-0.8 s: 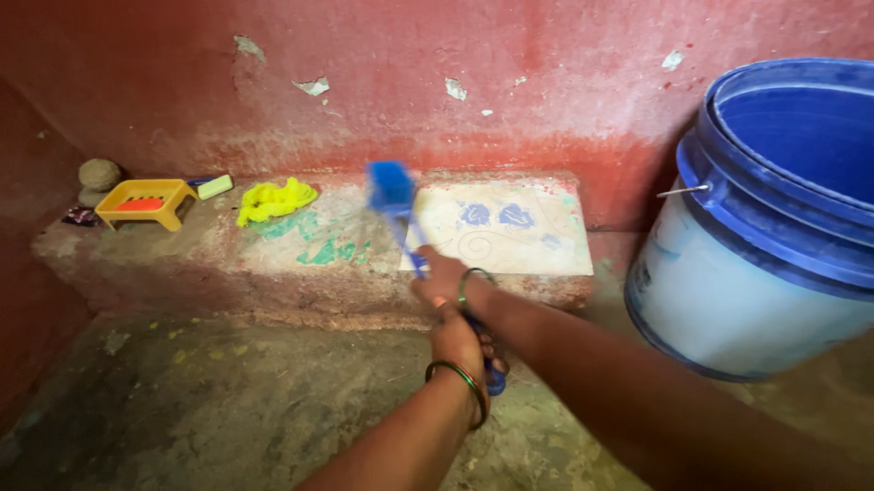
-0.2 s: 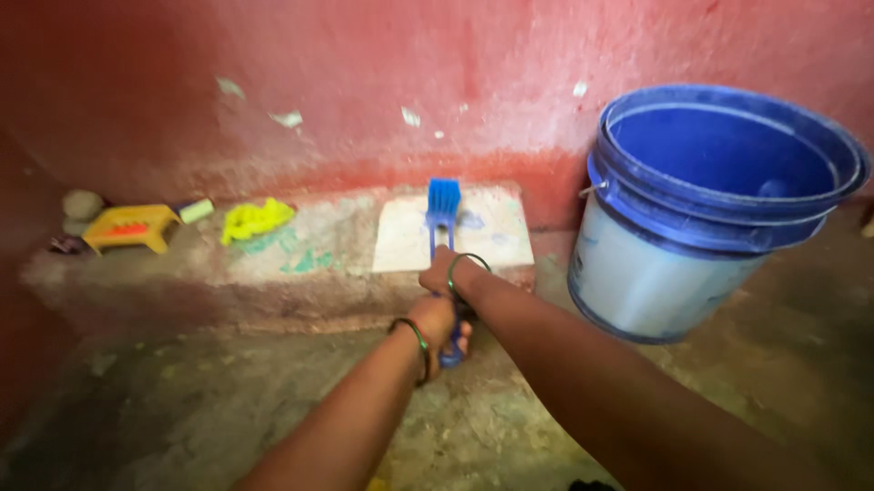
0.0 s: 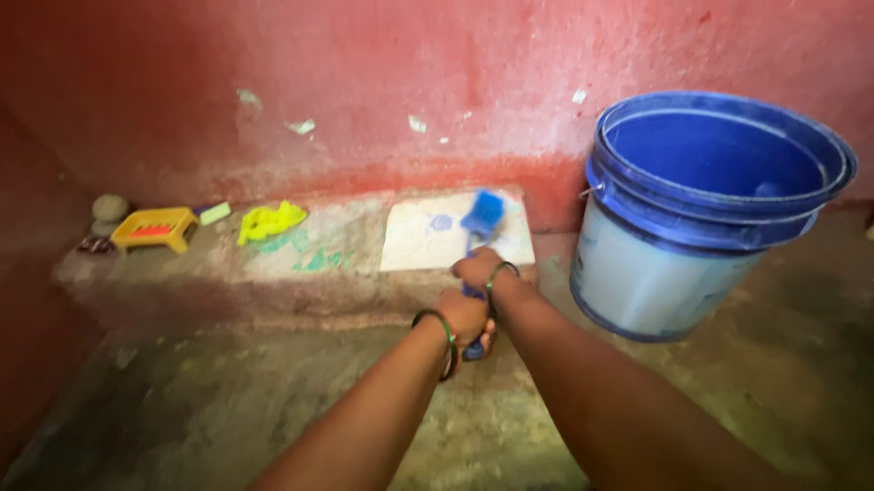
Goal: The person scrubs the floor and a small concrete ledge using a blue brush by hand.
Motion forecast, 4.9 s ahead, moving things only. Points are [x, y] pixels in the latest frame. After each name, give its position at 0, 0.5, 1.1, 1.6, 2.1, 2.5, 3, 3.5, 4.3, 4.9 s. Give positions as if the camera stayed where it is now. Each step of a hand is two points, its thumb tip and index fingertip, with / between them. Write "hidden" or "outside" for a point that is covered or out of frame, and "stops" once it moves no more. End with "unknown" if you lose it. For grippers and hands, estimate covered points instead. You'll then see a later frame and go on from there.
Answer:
blue long-handled scrub brush: [477, 248] [443, 284] [443, 288] [431, 298] [471, 282] [468, 284] [438, 295] [453, 295] [434, 298] [451, 296]
left hand: [487, 294]/[490, 308] [480, 344]/[489, 345] [474, 346]/[485, 350] [481, 333]/[497, 355] [485, 343]/[494, 357] [481, 346]/[489, 350] [485, 348]/[488, 346] [489, 347]/[499, 353] [480, 356]/[491, 359] [491, 353]/[505, 358]
right hand: [456, 276]/[464, 274] [427, 308]/[432, 286] [426, 313]/[434, 285] [423, 325]/[427, 298] [452, 297]/[471, 273] [449, 299]/[461, 275] [429, 316]/[437, 285] [444, 314]/[454, 285] [429, 327]/[434, 296] [444, 322]/[450, 292]

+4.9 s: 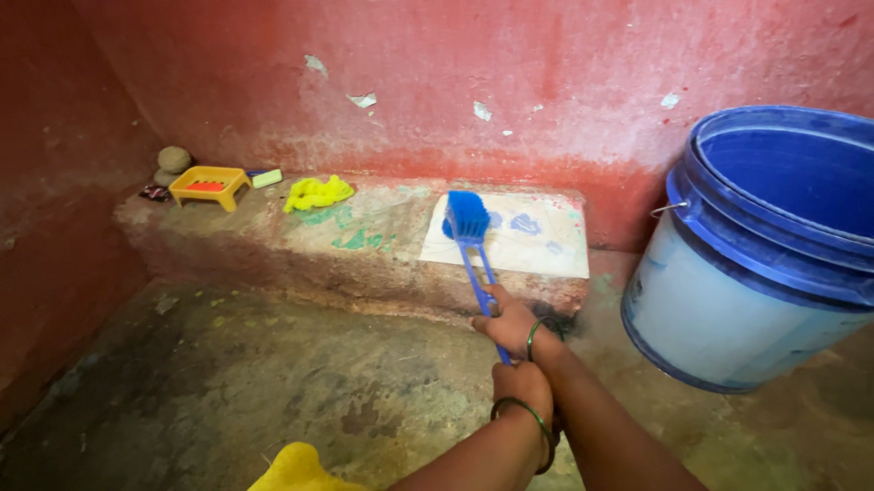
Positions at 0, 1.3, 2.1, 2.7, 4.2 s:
blue long-handled scrub brush: [486, 295] [472, 291] [472, 276] [455, 300] [501, 301]
left hand: [523, 362]/[537, 370] [516, 336]/[532, 352] [458, 304]/[464, 316] [448, 347]/[450, 355] [472, 350]/[472, 364]
right hand: [475, 321]/[484, 290] [455, 310]/[473, 277] [470, 259]/[478, 274] [454, 276]/[458, 282] [500, 276]/[505, 304]

